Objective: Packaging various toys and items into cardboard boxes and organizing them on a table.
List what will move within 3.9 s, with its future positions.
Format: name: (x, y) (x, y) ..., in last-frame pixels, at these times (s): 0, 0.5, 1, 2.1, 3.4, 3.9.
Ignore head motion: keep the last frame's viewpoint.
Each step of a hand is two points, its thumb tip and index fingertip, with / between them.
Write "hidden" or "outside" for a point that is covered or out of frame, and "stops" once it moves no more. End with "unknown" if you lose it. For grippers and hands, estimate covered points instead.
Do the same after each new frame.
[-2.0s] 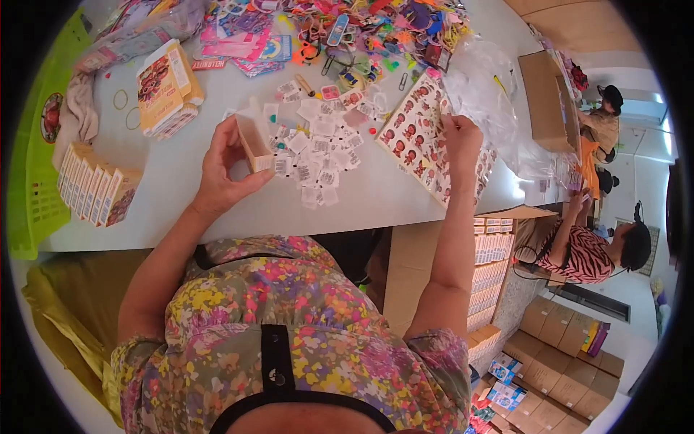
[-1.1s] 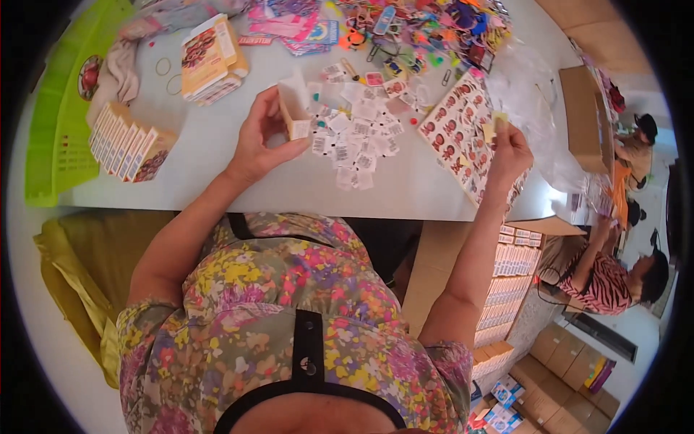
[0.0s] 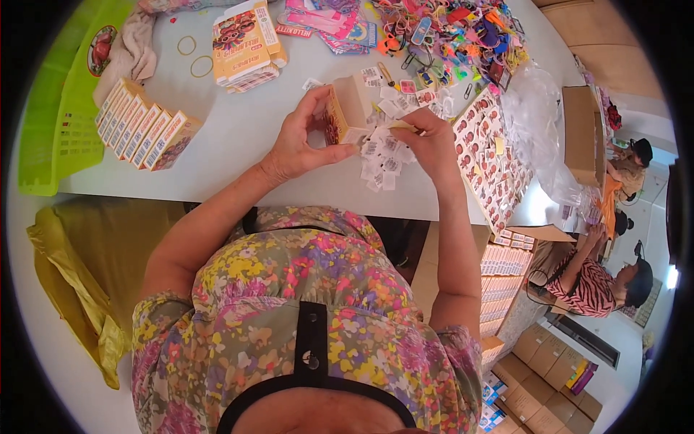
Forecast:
yellow doll-print carton: (345, 115) (337, 118) (352, 128) (340, 119) (338, 123) (335, 112)
yellow-backed sticker piece: (402, 127) (432, 117) (382, 112) hidden hidden hidden
blue toy skateboard: (421, 30) (421, 30) (421, 30) (418, 28) (413, 77) (361, 80)
left hand: (349, 153)/(337, 88) (352, 150)/(336, 88) (348, 142)/(348, 97) (341, 142)/(328, 92) (346, 143)/(330, 90) (348, 140)/(324, 89)
right hand: (396, 130)/(398, 121) (424, 117)/(422, 116) (386, 118)/(387, 102) (420, 39)/(419, 35) (412, 45)/(414, 30) (376, 59)/(384, 37)

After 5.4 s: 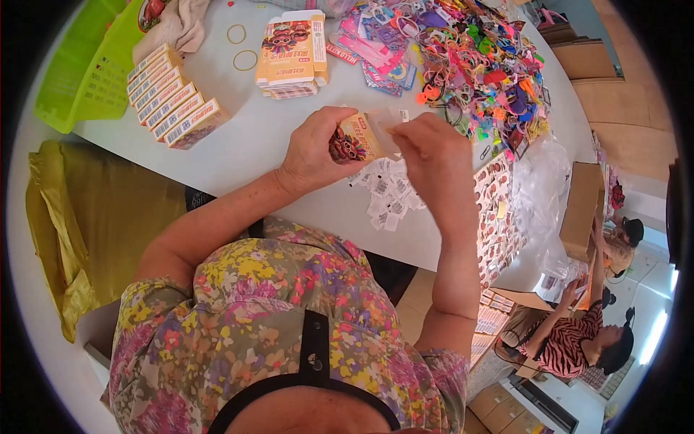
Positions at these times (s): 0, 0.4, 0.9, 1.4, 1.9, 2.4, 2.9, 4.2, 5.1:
yellow doll-print carton: (356, 140) (355, 131) (329, 139) (329, 144) (331, 140) (336, 143) (333, 142) (341, 131) (345, 145)
purple printed card packet: hidden hidden hidden hidden hidden (384, 42) (373, 59) (454, 129) (371, 143)
left hand: (363, 157)/(353, 109) (368, 159)/(345, 106) (343, 167)/(325, 106) (332, 166)/(328, 114) (335, 165)/(329, 111) (334, 167)/(331, 114) (335, 166)/(331, 112) (353, 158)/(342, 101) (343, 162)/(344, 118)
right hand: (402, 138)/(396, 124) (380, 148)/(405, 130) (369, 150)/(378, 139) (407, 116)/(414, 106) (374, 64)/(384, 52) (368, 70)/(374, 55) (366, 81)/(371, 52) (468, 145)/(466, 143) (387, 145)/(395, 150)

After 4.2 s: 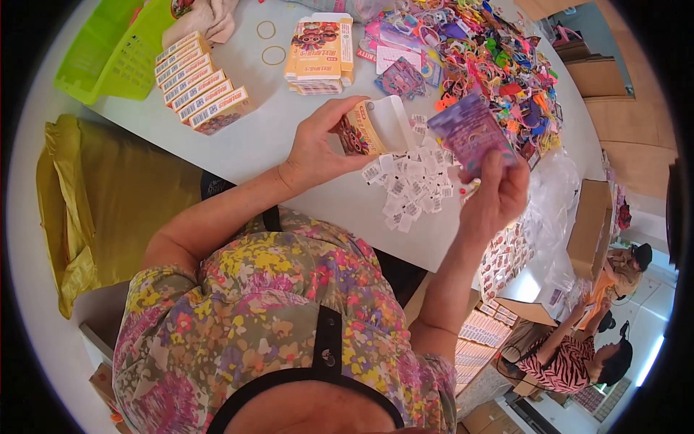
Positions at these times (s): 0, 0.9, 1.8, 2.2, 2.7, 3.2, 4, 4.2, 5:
yellow doll-print carton: (363, 129) (367, 143) (360, 147) (358, 141) (358, 140) (352, 133) (359, 138) (369, 155) (367, 141)
purple printed card packet: (472, 133) (393, 141) (389, 155) (391, 142) (380, 134) (363, 126) (366, 137) (374, 157) (375, 141)
small doll sticker: hidden hidden hidden hidden hidden hidden (512, 218) (516, 214) (412, 199)
left hand: (374, 157)/(366, 101) (363, 161)/(367, 117) (362, 163)/(360, 120) (365, 157)/(362, 115) (367, 159)/(359, 114) (358, 160)/(346, 113) (356, 166)/(350, 113) (363, 172)/(367, 121) (365, 168)/(361, 113)
right hand: (484, 149)/(482, 147) (409, 144)/(416, 149) (412, 157)/(415, 155) (408, 165)/(409, 153) (394, 142)/(397, 134) (410, 157)/(415, 150) (514, 219)/(515, 219) (517, 215)/(518, 215) (419, 197)/(420, 189)

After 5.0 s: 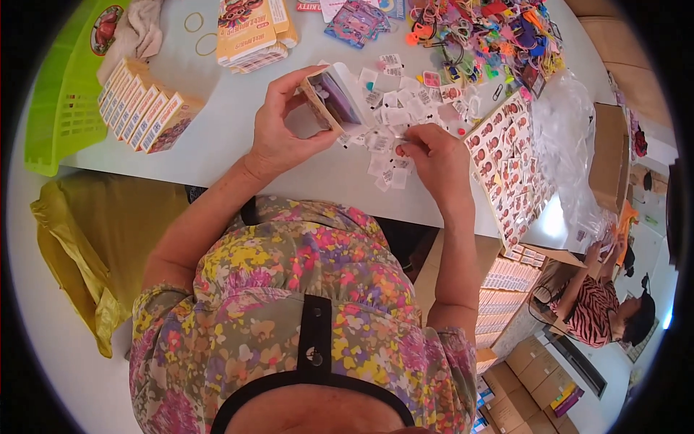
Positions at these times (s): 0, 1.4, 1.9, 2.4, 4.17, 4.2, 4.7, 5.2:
yellow doll-print carton: (329, 101) (323, 104) (320, 128) (327, 178) (183, 121) (185, 119) (181, 115) (172, 138)
yellow doll-print carton: (252, 24) (252, 24) (252, 24) (252, 24) (252, 24) (252, 24) (286, 14) (307, 130)
left hand: (337, 130)/(311, 73) (341, 131)/(310, 80) (309, 140)/(298, 100) (307, 141)/(308, 134) (196, 143)/(194, 116) (190, 138)/(187, 110) (193, 136)/(179, 106) (325, 182)/(346, 122)
right hand: (410, 146)/(410, 136) (375, 111)/(373, 94) (351, 129)/(358, 110) (351, 161)/(353, 152) (340, 138)/(337, 104) (332, 125)/(331, 91) (311, 20)/(319, 12) (344, 149)/(347, 146)

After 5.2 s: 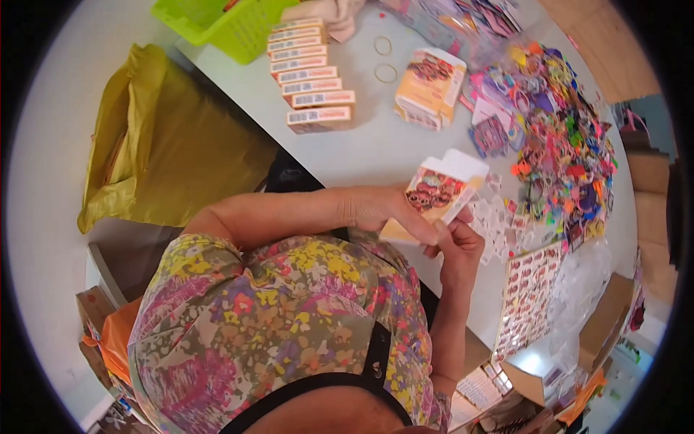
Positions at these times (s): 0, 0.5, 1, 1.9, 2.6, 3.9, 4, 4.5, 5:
yellow doll-print carton: (434, 195) (439, 227) (417, 242) (413, 251) (431, 187) (433, 199) (438, 198) (456, 210) (438, 186)
yellow-backed sticker piece: hidden (519, 219) (519, 219) (519, 219) (522, 220) (491, 265) (493, 267) (485, 248) hidden
small white barcode sachet: hidden hidden hidden hidden hidden (492, 242) (489, 244) (480, 220) (462, 177)
left hand: (433, 240)/(461, 206) (439, 220)/(445, 214) (418, 232)/(435, 207) (421, 229)/(421, 228) (422, 224)/(443, 163) (421, 228)/(446, 171) (424, 228)/(449, 173) (442, 220)/(471, 189) (437, 211)/(448, 165)
right hand: (437, 223)/(438, 222) (456, 229)/(448, 228) (445, 238)/(456, 222) (436, 248)/(436, 243) (513, 230)/(518, 214) (487, 252)/(492, 246) (491, 253)/(497, 246) (482, 232)/(487, 227) (466, 192)/(469, 174)

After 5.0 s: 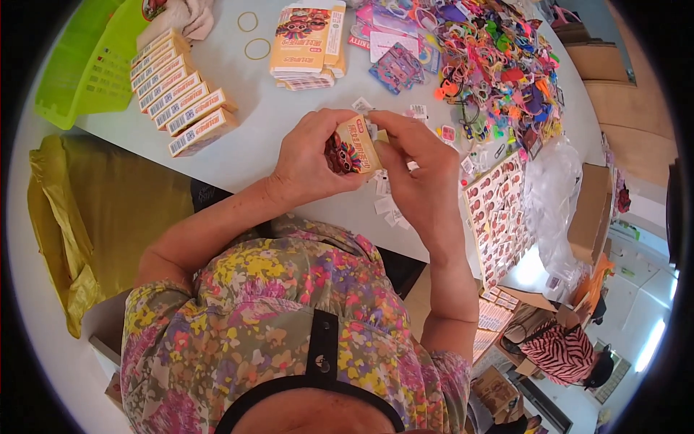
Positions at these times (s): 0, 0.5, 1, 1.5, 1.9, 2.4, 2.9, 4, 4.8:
yellow doll-print carton: (352, 146) (356, 136) (350, 137) (358, 147) (361, 151) (362, 152) (362, 156) (361, 147) (338, 143)
blue and pink card packet: (397, 68) (398, 65) (399, 136) (375, 138) (374, 148) (376, 149) (377, 152) hidden hidden
black hair tie with orange charm: (449, 88) (449, 88) (449, 88) (449, 88) (449, 88) (448, 90) (475, 93) (375, 140) hidden
left hand: (364, 171)/(357, 119) (366, 158)/(353, 104) (361, 153)/(349, 108) (365, 169)/(359, 122) (363, 172)/(358, 122) (366, 177)/(364, 124) (365, 177)/(364, 125) (367, 164)/(361, 118) (345, 160)/(332, 110)
right hand: (383, 145)/(379, 124) (395, 85)/(405, 68) (426, 142)/(427, 134) (394, 159)/(393, 140) (459, 73)/(471, 76) (451, 87)/(466, 90) (483, 88)/(480, 78) (393, 144)/(392, 136) (354, 155)/(365, 138)

